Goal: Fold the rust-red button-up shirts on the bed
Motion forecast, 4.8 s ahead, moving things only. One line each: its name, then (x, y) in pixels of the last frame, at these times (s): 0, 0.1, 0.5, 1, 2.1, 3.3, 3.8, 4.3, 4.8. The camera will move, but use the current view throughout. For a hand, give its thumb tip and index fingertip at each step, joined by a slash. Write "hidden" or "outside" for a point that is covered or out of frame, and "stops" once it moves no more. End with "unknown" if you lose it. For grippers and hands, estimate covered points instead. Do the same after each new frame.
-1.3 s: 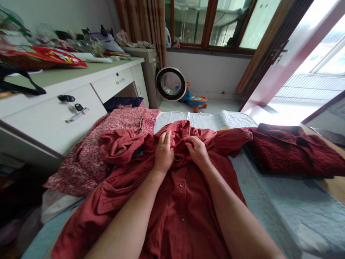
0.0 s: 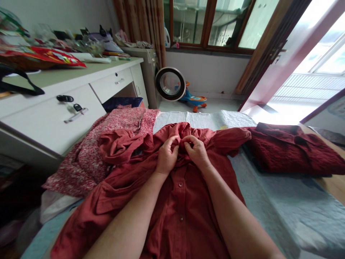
left hand: (177, 146)/(179, 137) (177, 146)/(174, 137) (178, 145)/(177, 142) (179, 145)/(181, 143) (179, 148)/(181, 144) (179, 148)/(180, 145) (178, 148)/(179, 146) (177, 149)/(179, 147) (176, 150)/(179, 148)

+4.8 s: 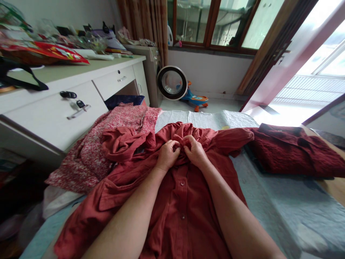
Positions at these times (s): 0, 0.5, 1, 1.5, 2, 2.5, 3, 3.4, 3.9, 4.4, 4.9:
left hand: (178, 148)/(181, 147) (178, 149)/(180, 149) (182, 149)/(181, 148) (183, 149)/(182, 150) (183, 150)/(183, 150) (183, 150)/(182, 149) (177, 143)/(180, 140) (177, 145)/(175, 137) (177, 147)/(182, 147) (185, 153)/(183, 147) (184, 151)/(183, 151)
right hand: (186, 148)/(182, 142) (187, 149)/(182, 142) (185, 145)/(184, 140) (185, 144)/(185, 141) (185, 144)/(185, 141) (185, 143)/(185, 141) (186, 144)/(182, 141) (190, 146)/(185, 140) (186, 145)/(189, 142) (187, 145)/(185, 144) (187, 140)/(189, 137)

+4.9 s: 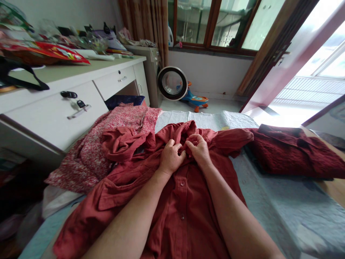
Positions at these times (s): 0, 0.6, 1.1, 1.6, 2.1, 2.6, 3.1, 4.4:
left hand: (184, 151)/(183, 151) (185, 147)/(181, 146) (185, 152)/(183, 147) (178, 149)/(181, 143) (179, 146)/(179, 143) (178, 143)/(180, 141) (178, 145)/(180, 143) (179, 145)/(181, 145)
right hand: (187, 141)/(189, 137) (187, 148)/(182, 140) (187, 148)/(181, 143) (185, 142)/(185, 145) (190, 147)/(186, 143) (187, 147)/(184, 143) (184, 147)/(181, 145) (184, 145)/(184, 148)

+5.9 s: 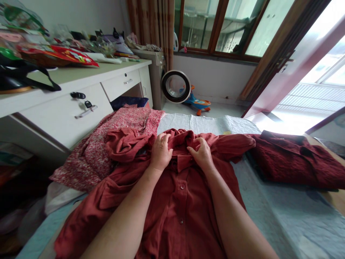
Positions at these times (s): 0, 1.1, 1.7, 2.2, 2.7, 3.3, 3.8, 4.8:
left hand: (170, 148)/(172, 137) (180, 148)/(170, 146) (155, 142)/(157, 135) (162, 144)/(161, 137) (163, 142)/(169, 134) (167, 141)/(166, 132) (165, 138)/(165, 140) (161, 141)/(161, 142)
right hand: (189, 147)/(194, 144) (192, 148)/(194, 149) (201, 146)/(200, 143) (205, 148)/(200, 141) (202, 145)/(199, 141) (198, 147)/(198, 142) (201, 143)/(200, 145) (201, 150)/(199, 148)

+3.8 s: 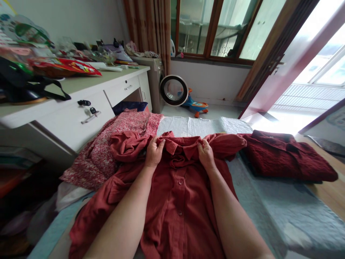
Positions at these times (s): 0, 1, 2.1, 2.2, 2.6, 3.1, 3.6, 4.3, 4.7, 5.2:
rust-red button-up shirt: (174, 186) (173, 189) (173, 196) (173, 193) (174, 194) (174, 192) (174, 192) (174, 193) (174, 191) (173, 196)
left hand: (164, 140)/(164, 141) (161, 142)/(161, 143) (186, 180)/(185, 162) (185, 180)/(184, 162) (184, 181)/(185, 162) (183, 181)/(187, 166) (184, 182)/(187, 169) (180, 177)/(182, 163) (181, 178)/(182, 159) (183, 177)/(180, 160)
right hand: (197, 143)/(197, 145) (198, 150)/(196, 148) unknown

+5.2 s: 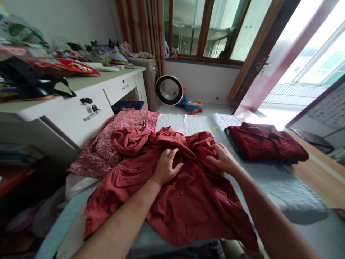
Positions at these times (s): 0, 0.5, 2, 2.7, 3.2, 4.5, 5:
rust-red button-up shirt: (174, 180) (171, 183) (167, 182) (165, 183) (174, 178) (201, 175) (197, 176)
left hand: (182, 163)/(179, 149) (192, 158)/(185, 144) (174, 168)/(175, 147) (181, 193)/(186, 165) (154, 170)/(168, 148) (180, 155)/(182, 146) (140, 141)/(143, 140)
right hand: (208, 157)/(208, 151) (200, 173)/(195, 153) (195, 141)/(192, 137) (186, 149)/(184, 141) (218, 155)/(216, 147) (227, 153)/(226, 143) (208, 159)/(210, 150)

